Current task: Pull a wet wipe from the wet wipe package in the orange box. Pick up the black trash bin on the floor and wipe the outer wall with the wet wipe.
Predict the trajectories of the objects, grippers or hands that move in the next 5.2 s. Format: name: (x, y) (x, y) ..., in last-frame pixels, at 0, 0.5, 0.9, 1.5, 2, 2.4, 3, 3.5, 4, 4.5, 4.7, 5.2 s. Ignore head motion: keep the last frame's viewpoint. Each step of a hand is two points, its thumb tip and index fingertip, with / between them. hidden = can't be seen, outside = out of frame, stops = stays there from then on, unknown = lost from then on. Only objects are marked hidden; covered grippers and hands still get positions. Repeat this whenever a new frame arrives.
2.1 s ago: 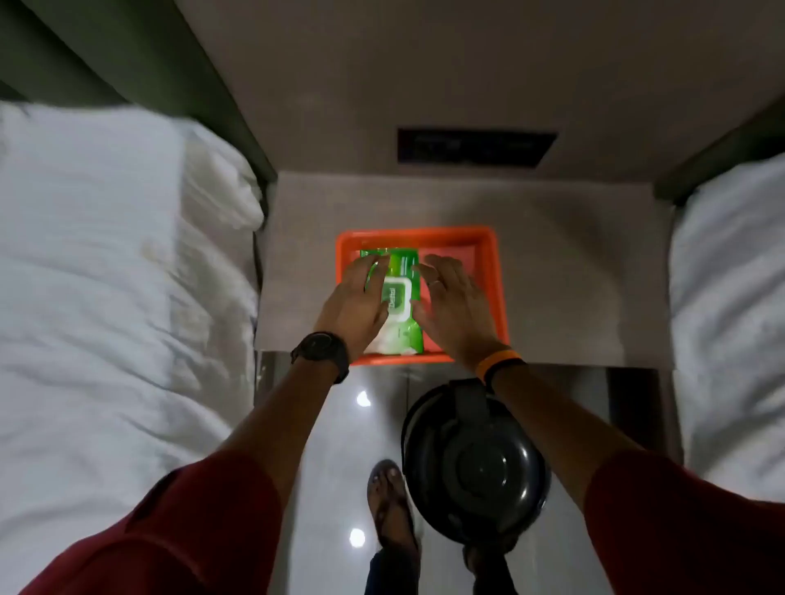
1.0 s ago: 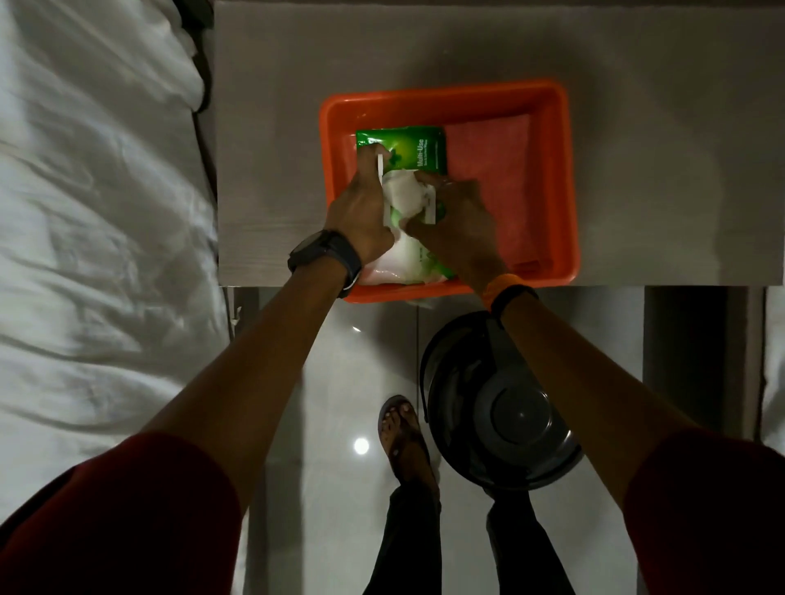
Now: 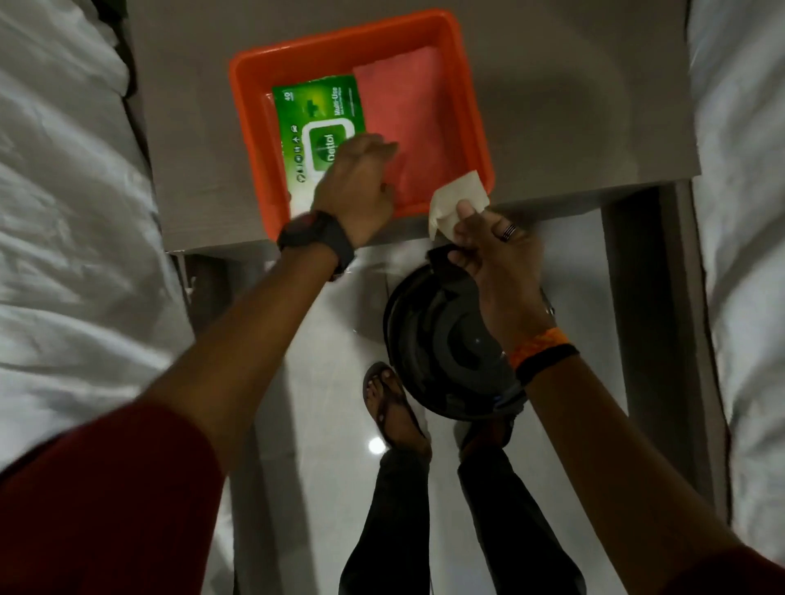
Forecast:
white wet wipe: (456, 202) (548, 305) (600, 316) (562, 324) (508, 302) (476, 309) (519, 295) (494, 345) (488, 338) (490, 342) (535, 304) (505, 323)
black pedal trash bin: (459, 339) (459, 339) (454, 331) (433, 337) (455, 349) (450, 356) (455, 357) (463, 358) (464, 367) (459, 357) (452, 342) (437, 349)
left hand: (404, 195)/(413, 160) (518, 291)/(514, 274) (568, 332)/(563, 301) (530, 387)/(508, 344) (482, 398)/(452, 366) (461, 434)/(451, 395) (480, 432)/(465, 394) (496, 432)/(477, 393) (502, 388)/(471, 356) (491, 347)/(459, 323) (471, 288)/(455, 282) (514, 304)/(493, 311)
right hand: (466, 215)/(466, 231) (577, 310)/(565, 305) (620, 317)/(616, 314) (566, 332)/(557, 322) (506, 317)/(511, 295) (491, 314)/(480, 297) (503, 308)/(498, 289) (498, 372)/(479, 344) (502, 361)/(482, 335) (501, 375)/(484, 341) (537, 309)/(533, 304) (531, 351)/(511, 337)

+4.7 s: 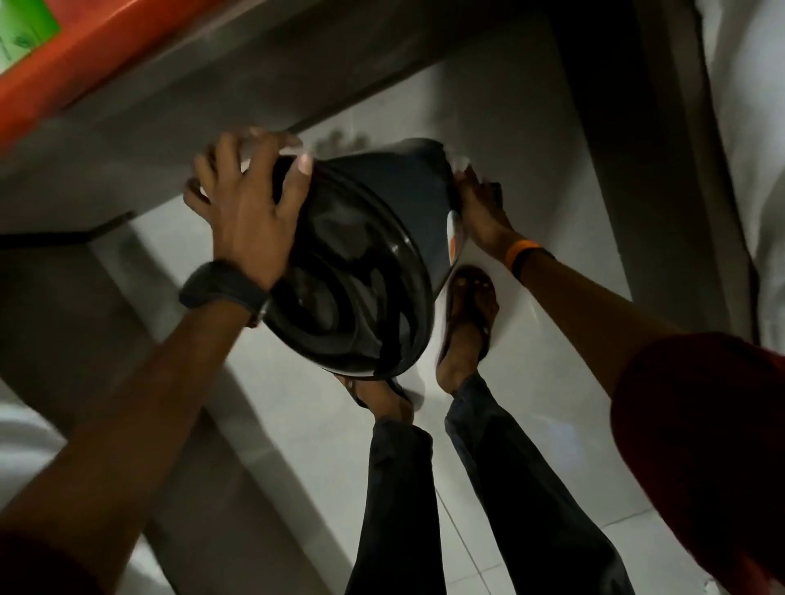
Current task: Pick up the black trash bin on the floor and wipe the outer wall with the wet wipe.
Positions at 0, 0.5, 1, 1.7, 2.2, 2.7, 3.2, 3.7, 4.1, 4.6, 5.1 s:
white wet wipe: (459, 168) (408, 207) (448, 172) (447, 213) (430, 186) (402, 220) (381, 221) (476, 195) (418, 252) (446, 185) (445, 158)
black pedal trash bin: (356, 255) (335, 271) (371, 246) (344, 276) (342, 271) (347, 261) (375, 259) (397, 271) (359, 248) (355, 249) (355, 270)
left hand: (309, 163)/(298, 163) (386, 170)/(361, 191) (291, 123)/(289, 146) (323, 156)/(301, 194) (309, 107)/(315, 138) (397, 163)/(360, 197) (356, 138)/(314, 174) (429, 228)/(396, 228) (328, 130)/(293, 174) (320, 144)/(300, 178) (385, 194)/(351, 208)
right hand: (459, 174)/(460, 170) (446, 236)/(430, 225) (452, 209)/(444, 179) (431, 233)/(449, 206) (434, 190)/(432, 183) (410, 242)/(394, 212) (392, 264)/(368, 230) (479, 207)/(464, 203) (435, 293)/(414, 290) (442, 207)/(423, 190) (459, 177)/(450, 163)

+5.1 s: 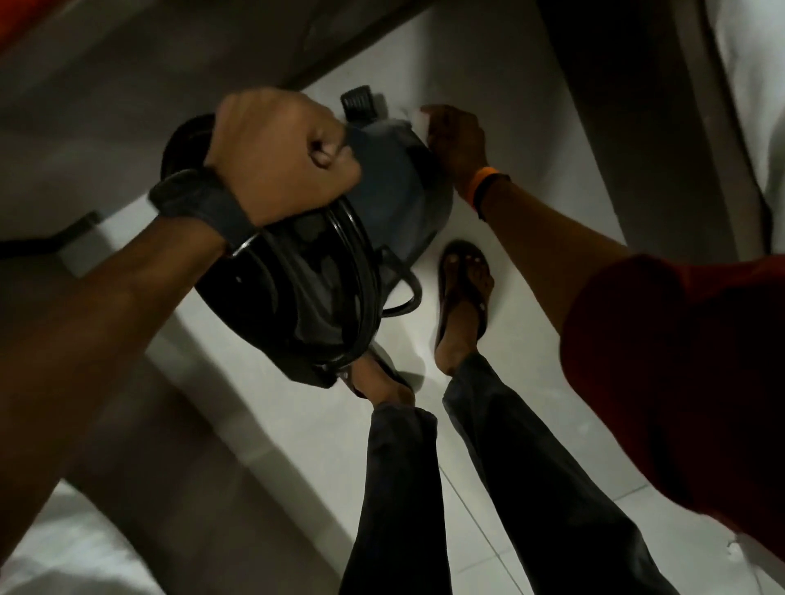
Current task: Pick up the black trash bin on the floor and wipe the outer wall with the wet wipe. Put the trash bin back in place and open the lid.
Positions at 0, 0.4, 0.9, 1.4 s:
white wet wipe: (421, 123) (467, 208) (467, 220) (485, 313)
black pedal trash bin: (316, 239) (322, 216) (309, 226) (247, 268)
left hand: (347, 154)/(312, 174) (420, 323)/(448, 261) (309, 325)/(373, 269) (106, 216)/outside
right hand: (437, 142)/(426, 128) (464, 204)/(457, 195) (471, 238)/(458, 220) (495, 304)/(482, 300)

